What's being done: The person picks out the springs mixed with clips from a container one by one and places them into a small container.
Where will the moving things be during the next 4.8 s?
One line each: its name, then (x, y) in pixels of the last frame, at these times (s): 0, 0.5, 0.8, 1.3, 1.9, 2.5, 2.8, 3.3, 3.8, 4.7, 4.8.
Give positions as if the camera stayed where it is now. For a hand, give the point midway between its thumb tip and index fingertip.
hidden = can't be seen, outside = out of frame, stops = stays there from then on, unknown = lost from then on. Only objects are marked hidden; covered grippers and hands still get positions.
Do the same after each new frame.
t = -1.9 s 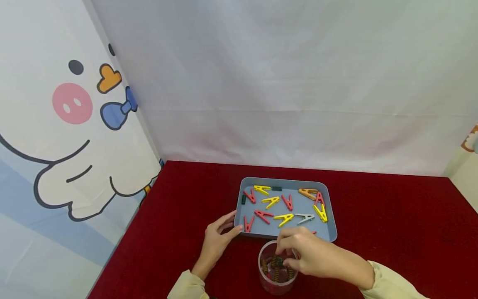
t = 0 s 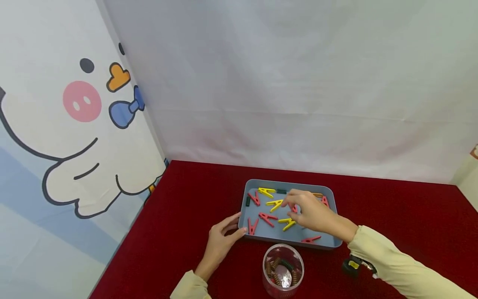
right hand: (278, 208) (275, 201) (274, 198) stops

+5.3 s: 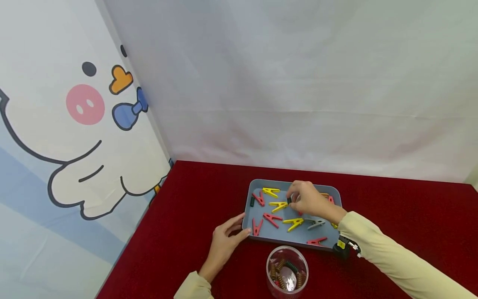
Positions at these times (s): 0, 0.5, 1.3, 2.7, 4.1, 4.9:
dark green coil spring: (289, 200) (291, 206) (293, 216) (294, 234) (292, 254) (292, 263)
right hand: (282, 199) (284, 205) (285, 214) (286, 232) (284, 250) (284, 257)

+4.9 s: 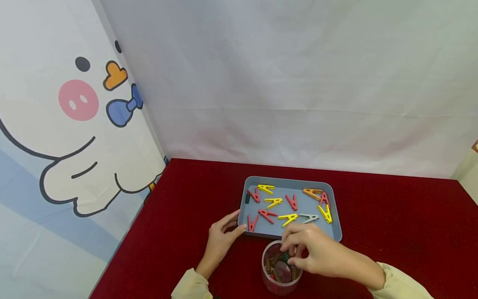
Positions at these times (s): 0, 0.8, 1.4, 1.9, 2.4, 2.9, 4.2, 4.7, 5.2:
right hand: (279, 252) (275, 258) (273, 246) (269, 234) (267, 222) (261, 212) (249, 199) (245, 196) (243, 197)

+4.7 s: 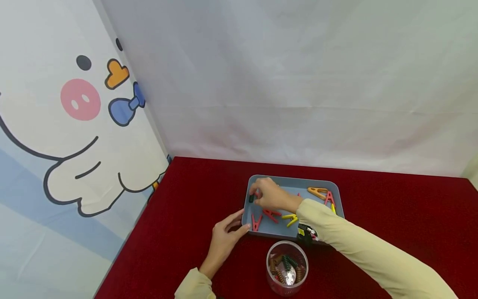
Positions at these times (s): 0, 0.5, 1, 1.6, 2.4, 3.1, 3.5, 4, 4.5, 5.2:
dark green coil spring: (251, 199) (251, 198) (251, 199) (252, 199) (254, 200) (257, 204) (261, 206) (265, 210) (269, 213) (275, 219)
right hand: (249, 195) (247, 196) (248, 196) (248, 199) (249, 198) (253, 200) (256, 201) (260, 206) (264, 209) (270, 215)

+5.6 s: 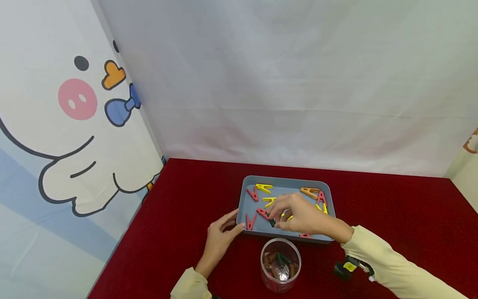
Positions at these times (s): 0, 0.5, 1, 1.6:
dark green coil spring: (273, 223) (279, 237) (284, 249) (285, 257)
right hand: (267, 219) (274, 233) (277, 245) (279, 252)

